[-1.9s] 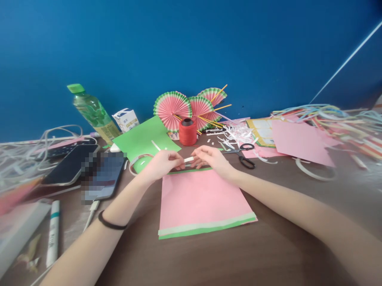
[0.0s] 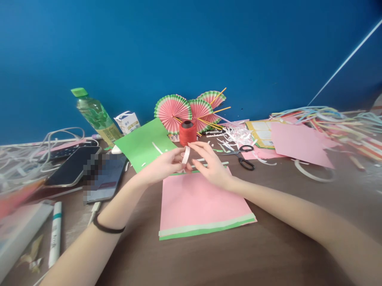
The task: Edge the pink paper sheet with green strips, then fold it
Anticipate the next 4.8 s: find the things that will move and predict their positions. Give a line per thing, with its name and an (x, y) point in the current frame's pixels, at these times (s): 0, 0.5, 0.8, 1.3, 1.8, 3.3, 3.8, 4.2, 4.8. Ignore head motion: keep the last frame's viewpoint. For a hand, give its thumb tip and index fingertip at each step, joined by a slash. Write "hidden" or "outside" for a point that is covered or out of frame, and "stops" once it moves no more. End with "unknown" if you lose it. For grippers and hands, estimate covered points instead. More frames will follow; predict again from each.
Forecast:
roll of white double-sided tape: (185, 156) (181, 154) (183, 156) (184, 156) (186, 156) (178, 154) (179, 154) (177, 153) (175, 151)
black-handled scissors: (243, 156) (243, 156) (243, 156) (243, 156) (243, 156) (243, 156) (242, 155) (237, 143) (218, 129)
left hand: (189, 166)/(195, 152) (188, 160)/(192, 149) (187, 159)/(191, 153) (188, 161)/(192, 159) (189, 157)/(188, 160) (182, 150)/(181, 156) (182, 150)/(181, 154) (185, 148)/(181, 152) (180, 150)/(179, 150)
right hand: (195, 160)/(186, 146) (197, 161)/(184, 153) (197, 160)/(192, 153) (196, 159)/(186, 150) (195, 158)/(192, 154) (226, 134)/(228, 140) (249, 151)/(239, 149) (250, 140)/(238, 139) (224, 128)/(216, 139)

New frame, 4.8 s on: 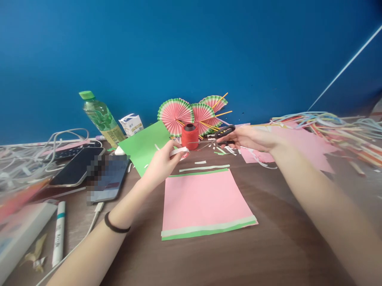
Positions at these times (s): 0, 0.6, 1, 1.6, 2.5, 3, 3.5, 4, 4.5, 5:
black-handled scissors: (222, 133) (230, 142) (227, 151) (224, 156) (222, 157) (222, 157) (222, 157) (222, 154) (231, 148) (231, 149)
left hand: (183, 152)/(182, 152) (182, 151)/(182, 151) (180, 150)/(182, 148) (184, 156)/(186, 155) (184, 157)/(186, 157) (185, 157)/(186, 156) (186, 156)/(185, 156) (180, 155)/(187, 150) (184, 150)/(188, 148) (186, 153)/(179, 155)
right hand: (226, 131)/(218, 142) (227, 131)/(218, 145) (230, 152)/(216, 150) (225, 162)/(216, 162) (222, 164)/(212, 161) (223, 162)/(212, 161) (221, 162)/(212, 160) (218, 160)/(212, 155) (232, 154)/(228, 147) (213, 148)/(206, 144)

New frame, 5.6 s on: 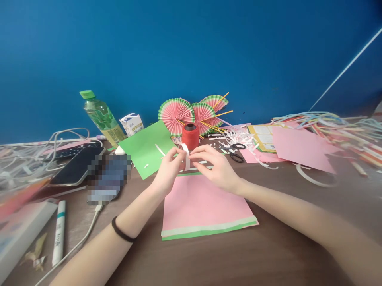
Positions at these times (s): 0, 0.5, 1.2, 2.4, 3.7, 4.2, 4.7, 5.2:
left hand: (187, 153)/(184, 158) (194, 166)/(191, 158) (192, 166)/(191, 160) (191, 163)/(192, 155) (192, 164)/(193, 163) (194, 166)/(190, 159) (193, 165)/(194, 156) (191, 162)/(196, 153)
right hand: (198, 163)/(188, 160) (199, 164)/(196, 166) (199, 168)/(197, 174) (199, 177)/(193, 183) (199, 171)/(195, 175) (198, 171)/(195, 170) (199, 172)/(193, 175) (201, 160)/(209, 148)

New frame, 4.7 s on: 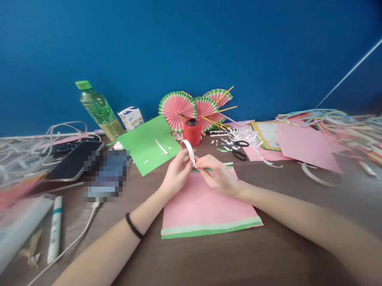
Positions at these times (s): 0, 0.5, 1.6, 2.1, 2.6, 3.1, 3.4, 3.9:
roll of white double-sided tape: (187, 153) (188, 154) (192, 151) (170, 149) (156, 158) stops
piece of white double-sided tape: hidden (200, 157) (218, 160) hidden hidden hidden hidden hidden
left hand: (194, 161)/(196, 153) (193, 158)/(198, 149) (189, 155)/(196, 152) (169, 155)/(172, 156) (184, 163)/(184, 163) (188, 168)/(189, 169) (189, 167)/(192, 168) (194, 162)/(195, 164)
right hand: (201, 170)/(195, 173) (204, 156)/(212, 144) (212, 141)/(214, 138) (209, 144)/(211, 142) (208, 166)/(212, 162) (208, 157)/(212, 157) (207, 159)/(210, 159) (202, 161)/(205, 161)

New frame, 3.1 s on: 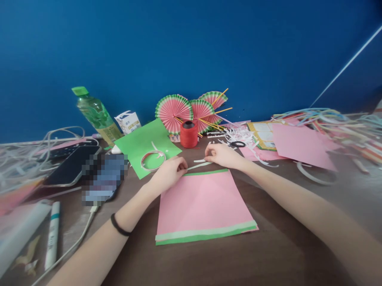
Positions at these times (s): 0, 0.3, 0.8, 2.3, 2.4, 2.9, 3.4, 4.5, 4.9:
long pale green paper strip: (199, 165) (198, 165) (195, 166) (191, 158) (191, 158) (192, 158) (192, 159) (186, 157) (187, 156)
left hand: (185, 170)/(186, 171) (186, 169)/(189, 170) (190, 164)/(192, 166) (190, 156)/(186, 158) (190, 156)/(186, 158) (190, 155)/(186, 158) (191, 155)/(187, 159) (191, 160)/(188, 156) (186, 154)/(183, 151)
right hand: (205, 159)/(209, 158) (204, 161)/(207, 160) (198, 163)/(202, 163) (196, 162)/(198, 157) (196, 162)/(198, 156) (195, 161)/(199, 156) (195, 162)/(199, 155) (192, 161)/(194, 162) (197, 166)/(195, 164)

